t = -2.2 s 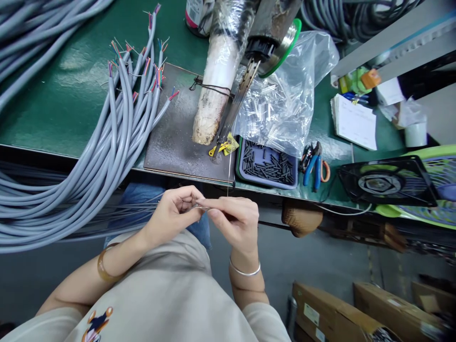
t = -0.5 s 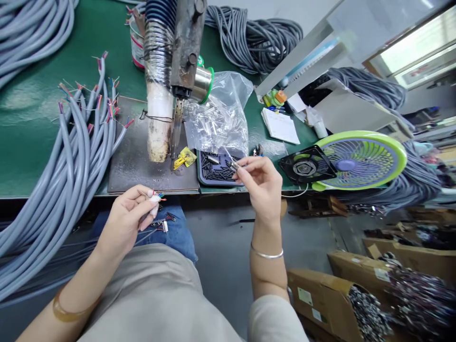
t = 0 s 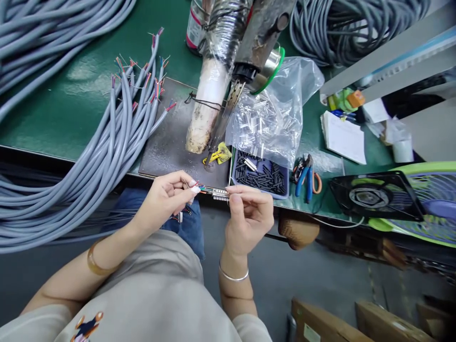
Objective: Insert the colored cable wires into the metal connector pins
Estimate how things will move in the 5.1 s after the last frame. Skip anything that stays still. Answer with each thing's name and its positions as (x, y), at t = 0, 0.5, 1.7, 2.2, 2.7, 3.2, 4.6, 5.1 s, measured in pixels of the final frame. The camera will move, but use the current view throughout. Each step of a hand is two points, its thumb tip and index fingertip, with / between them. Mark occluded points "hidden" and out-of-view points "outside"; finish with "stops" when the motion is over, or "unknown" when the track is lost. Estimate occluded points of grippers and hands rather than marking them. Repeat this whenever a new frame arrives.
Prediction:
gray cable with colored wire ends: (197, 188) (198, 186) (199, 180) (199, 173) stops
metal multi-pin connector: (220, 194) (212, 180) (216, 175) (212, 175) (212, 172) (211, 173) (207, 172) (207, 169)
thin solder wire: (258, 163) (240, 168) (239, 162) hidden hidden hidden hidden hidden
left hand: (205, 191)/(196, 190) (203, 188)/(198, 190) (206, 180)/(201, 187) (206, 174)/(198, 181) (206, 172)/(199, 181) (205, 175)/(198, 182) (206, 175)/(197, 181) (204, 174)/(199, 178)
right hand: (233, 192)/(236, 198) (218, 190)/(219, 193) (220, 188)/(223, 192) (213, 186)/(216, 190) (214, 183)/(215, 187) (213, 184)/(215, 189) (212, 183)/(213, 187) (209, 180)/(210, 182)

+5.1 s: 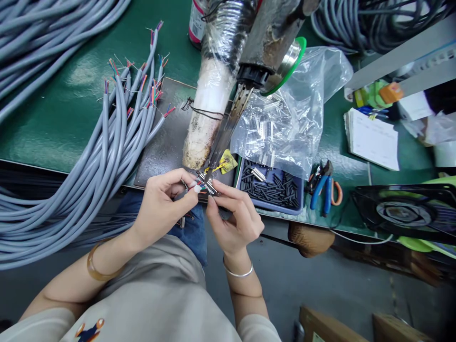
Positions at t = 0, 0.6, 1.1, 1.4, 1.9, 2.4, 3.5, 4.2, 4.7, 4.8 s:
gray cable with colored wire ends: (195, 187) (196, 189) (196, 188) (196, 187) (196, 185) (196, 186) (195, 200) (194, 186) (195, 189) (195, 192)
metal multi-pin connector: (207, 184) (206, 186) (205, 184) (205, 183) (206, 182) (207, 182) (205, 195) (204, 181) (205, 186) (203, 186)
left hand: (203, 191)/(197, 195) (204, 193)/(196, 196) (202, 190)/(194, 194) (201, 189)/(194, 194) (201, 188)/(195, 194) (203, 190)/(196, 193) (202, 201)/(192, 201) (202, 188)/(192, 189) (202, 192)/(191, 191) (204, 194)/(193, 193)
right hand: (209, 196)/(209, 201) (209, 197)/(211, 205) (209, 194)/(212, 202) (208, 194)/(210, 201) (206, 194)/(207, 201) (209, 194)/(210, 203) (210, 208)/(209, 212) (210, 195)/(210, 202) stops

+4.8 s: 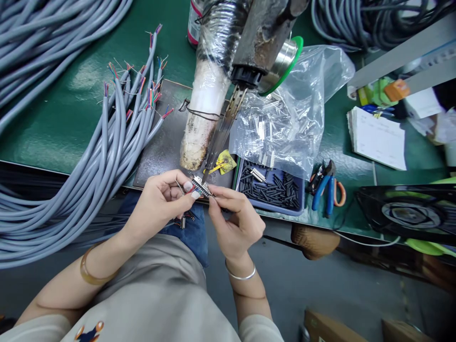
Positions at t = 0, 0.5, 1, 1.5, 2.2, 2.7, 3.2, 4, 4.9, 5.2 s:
gray cable with colored wire ends: (193, 193) (191, 186) (192, 187) (190, 199) (185, 192) (185, 186) (185, 190) (185, 188) (190, 205) (184, 206)
metal multi-pin connector: (201, 187) (199, 182) (199, 183) (202, 188) (200, 183) (201, 180) (200, 183) (200, 181) (205, 200) (197, 210)
thin solder wire: hidden hidden hidden hidden hidden hidden (235, 184) hidden hidden (230, 196)
left hand: (202, 195)/(190, 194) (198, 189)/(190, 190) (200, 187)/(189, 190) (193, 201)/(184, 178) (193, 193)/(191, 196) (190, 190)/(193, 191) (191, 192)/(192, 194) (190, 189)/(190, 192) (197, 207)/(194, 208) (192, 203)/(186, 197)
right hand: (210, 198)/(210, 204) (206, 195)/(205, 202) (204, 199)/(201, 204) (213, 198)/(212, 204) (204, 197)/(203, 205) (204, 192)/(203, 198) (204, 196)/(203, 205) (203, 193)/(204, 202) (210, 195)/(214, 204) (199, 222)/(196, 231)

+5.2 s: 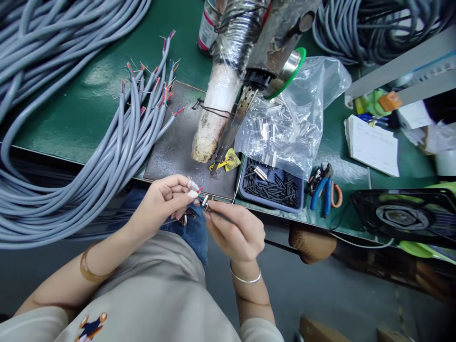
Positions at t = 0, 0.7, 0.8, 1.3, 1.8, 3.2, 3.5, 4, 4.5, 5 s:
gray cable with colored wire ends: (193, 197) (189, 204) (189, 206) (183, 209) (190, 205) (193, 183) (194, 181) stops
metal multi-pin connector: (205, 200) (205, 202) (203, 201) (196, 202) (205, 202) (207, 176) (209, 175) (211, 174) (211, 176) (211, 172)
thin solder wire: (237, 188) (234, 195) (233, 190) (227, 189) hidden (243, 171) (244, 171) hidden hidden hidden
left hand: (202, 193)/(195, 189) (188, 208)/(197, 211) (191, 206)/(194, 207) (184, 213)/(179, 213) (200, 207)/(190, 205) (203, 186)/(197, 187) (203, 183)/(198, 185) (202, 180)/(201, 187) stops
right hand: (207, 212)/(205, 220) (209, 218)/(207, 221) (206, 215)/(203, 218) (203, 216)/(204, 223) (218, 212)/(216, 212) (212, 192)/(212, 200) (213, 189)/(213, 197) (213, 187)/(213, 192) (213, 188)/(212, 196) (211, 186)/(210, 188)

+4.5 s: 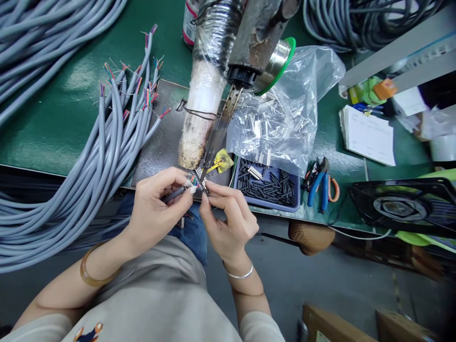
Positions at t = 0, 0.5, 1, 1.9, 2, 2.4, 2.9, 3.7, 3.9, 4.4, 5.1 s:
gray cable with colored wire ends: (185, 187) (185, 188) (185, 191) (186, 212) (187, 213) (185, 217) (191, 212) (191, 215) (190, 215) (186, 222) (184, 215)
metal multi-pin connector: (201, 181) (200, 178) (198, 184) (204, 208) (204, 213) (203, 217) (204, 221) (205, 224) (205, 225) (202, 219) (198, 211)
small black sleeve: hidden hidden hidden hidden hidden (256, 181) (243, 206) (202, 215) (199, 216) hidden hidden
thin solder wire: hidden hidden hidden hidden (271, 205) (257, 192) (244, 179) hidden hidden hidden hidden
left hand: (192, 189)/(191, 193) (191, 189)/(191, 194) (190, 192)/(193, 199) (191, 214)/(195, 219) (190, 216)/(191, 218) (195, 223)/(186, 218) (200, 219)/(194, 219) (200, 220)/(193, 221) (199, 224)/(192, 223) (196, 233)/(194, 215) (200, 220)/(189, 215)
right hand: (204, 195)/(203, 204) (201, 192)/(200, 195) (206, 197)/(204, 201) (221, 216)/(216, 213) (263, 248)/(257, 238) (258, 181)/(258, 184) (246, 201)/(246, 206) (207, 215)/(205, 222) (205, 218)/(201, 225) (192, 228)/(187, 229) (207, 221)/(201, 223)

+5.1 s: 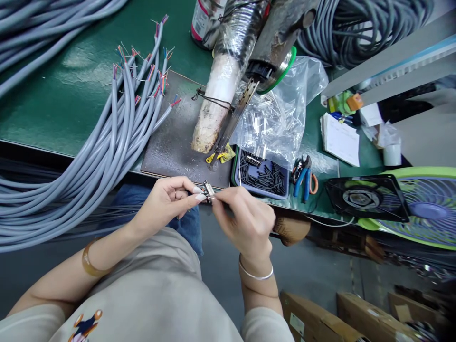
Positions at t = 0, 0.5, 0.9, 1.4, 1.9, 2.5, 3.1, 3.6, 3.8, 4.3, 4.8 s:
gray cable with colored wire ends: (196, 196) (193, 185) (194, 172) (194, 170) (196, 172) (194, 173) (204, 193) (199, 195) (198, 194) (195, 199) (195, 190)
metal multi-pin connector: (209, 192) (207, 183) (206, 168) (211, 163) (211, 165) (207, 164) (216, 196) (212, 197) (211, 195) (211, 192) (207, 188)
left hand: (213, 198)/(199, 197) (205, 185)/(193, 186) (204, 175)/(197, 177) (203, 167)/(199, 169) (204, 169)/(200, 172) (201, 171)/(196, 174) (213, 199)/(207, 195) (210, 200)/(201, 201) (209, 198)/(201, 199) (203, 199)/(201, 204) (202, 194)/(199, 196)
right hand: (217, 201)/(212, 203) (214, 199)/(213, 197) (213, 186)/(214, 191) (216, 178)/(218, 184) (214, 176)/(214, 183) (212, 177)/(212, 183) (218, 191)/(221, 196) (234, 204)/(235, 195) (220, 205)/(216, 203) (212, 197)/(210, 205) (226, 199)/(222, 204)

